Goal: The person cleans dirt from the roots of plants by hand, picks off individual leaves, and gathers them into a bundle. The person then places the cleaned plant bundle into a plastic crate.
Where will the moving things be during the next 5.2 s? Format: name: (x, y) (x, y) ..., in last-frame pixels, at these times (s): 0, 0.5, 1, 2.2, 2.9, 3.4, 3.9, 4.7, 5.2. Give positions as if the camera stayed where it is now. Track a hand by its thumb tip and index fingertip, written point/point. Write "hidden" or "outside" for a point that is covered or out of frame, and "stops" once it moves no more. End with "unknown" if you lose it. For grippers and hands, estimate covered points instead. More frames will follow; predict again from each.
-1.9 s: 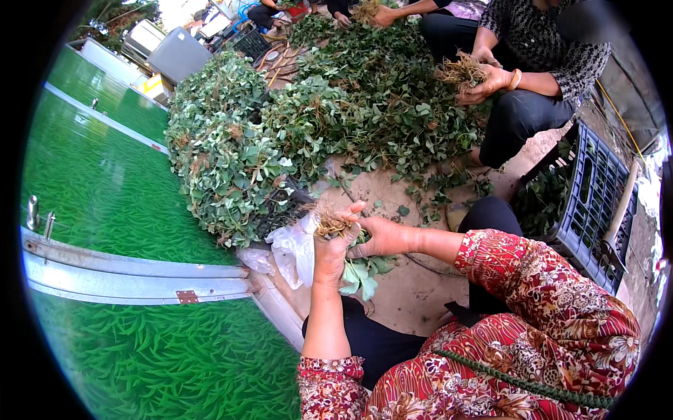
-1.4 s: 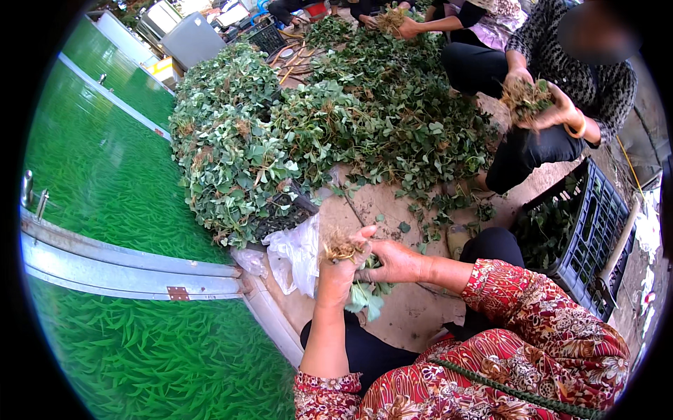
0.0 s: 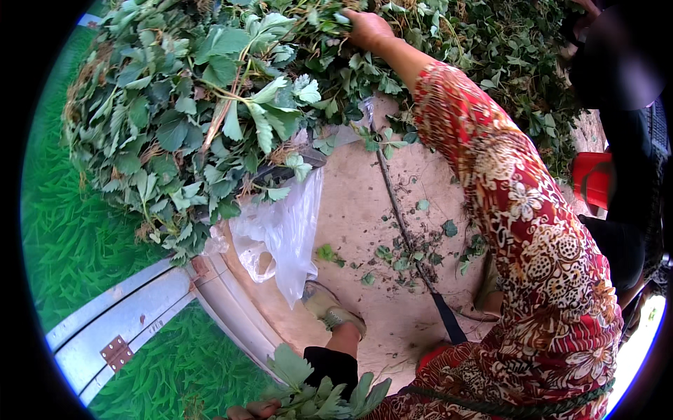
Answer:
bundle of leafy strawberry seedlings with roots: (305, 401) outside outside (343, 383) (377, 371) (326, 397) (364, 393) (413, 359) (418, 376)
single strawberry seedling: hidden hidden hidden hidden hidden hidden (453, 215) (490, 259) (481, 390)
left hand: outside outside outside (358, 375)/(345, 360) (411, 356)/(401, 332) (331, 384)/(304, 369) (401, 390)/(367, 369) (449, 349)/(439, 328) (467, 364)/(458, 336)
right hand: (348, 33)/(341, 13) (429, 178)/(436, 160) (448, 187)/(459, 179) (457, 212)/(457, 195) (432, 357)/(422, 337) (414, 246)/(410, 244) (471, 228)/(465, 223) (507, 279)/(510, 263) (483, 391)/(493, 384)

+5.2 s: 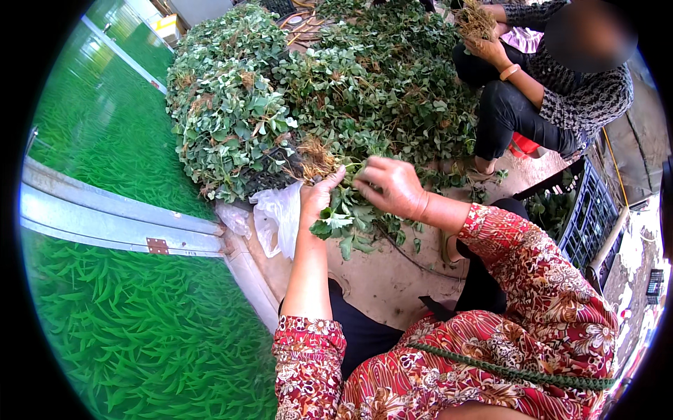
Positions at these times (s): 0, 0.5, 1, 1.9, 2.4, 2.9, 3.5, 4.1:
bundle of leafy strawberry seedlings with roots: (329, 194) (270, 213) (282, 230) (348, 192) (320, 193) (319, 194) (282, 189) (264, 208)
single strawberry seedling: hidden hidden (378, 174) (380, 159) hidden hidden hidden hidden
left hand: (341, 168)/(336, 161) (261, 188)/(260, 183) (281, 207)/(272, 201) (357, 179)/(354, 162) (328, 170)/(325, 162) (324, 169)/(316, 162) (261, 170)/(268, 165) (234, 189)/(249, 177)
right hand: (362, 187)/(365, 180) (397, 155)/(397, 151) (384, 165)/(378, 163) (388, 148)/(378, 162) (390, 133)/(390, 138) (364, 141)/(359, 142) (370, 265)/(360, 256) (379, 191)/(383, 182)

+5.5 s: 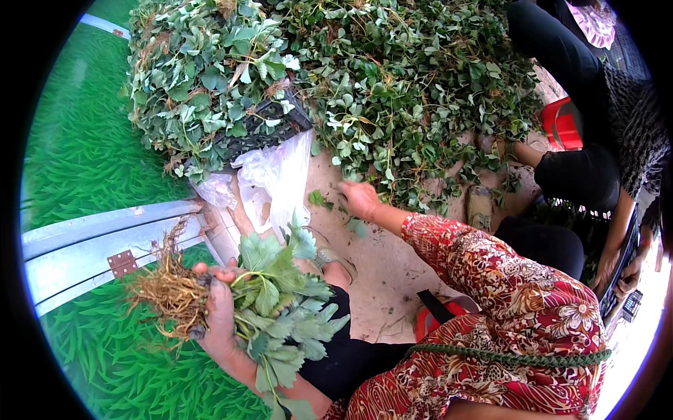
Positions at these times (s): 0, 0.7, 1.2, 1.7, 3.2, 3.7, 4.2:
bundle of leafy strawberry seedlings with roots: (247, 300) (259, 298) (354, 250) (379, 229) (374, 255) (243, 274) (254, 290)
single strawberry seedling: hidden (341, 126) (417, 139) hidden hidden hidden hidden
left hand: (217, 275)/(202, 263) (233, 267)/(224, 257) (367, 217)/(344, 182) (400, 208)/(396, 176) (398, 227)/(396, 196) (231, 247)/(214, 225) (253, 267)/(231, 244)
right hand: (340, 197)/(337, 190) (359, 142)/(354, 130) (421, 134)/(410, 131) (398, 191)/(388, 188) (380, 158)/(380, 166) (384, 155)/(382, 149) (370, 145)/(367, 138)

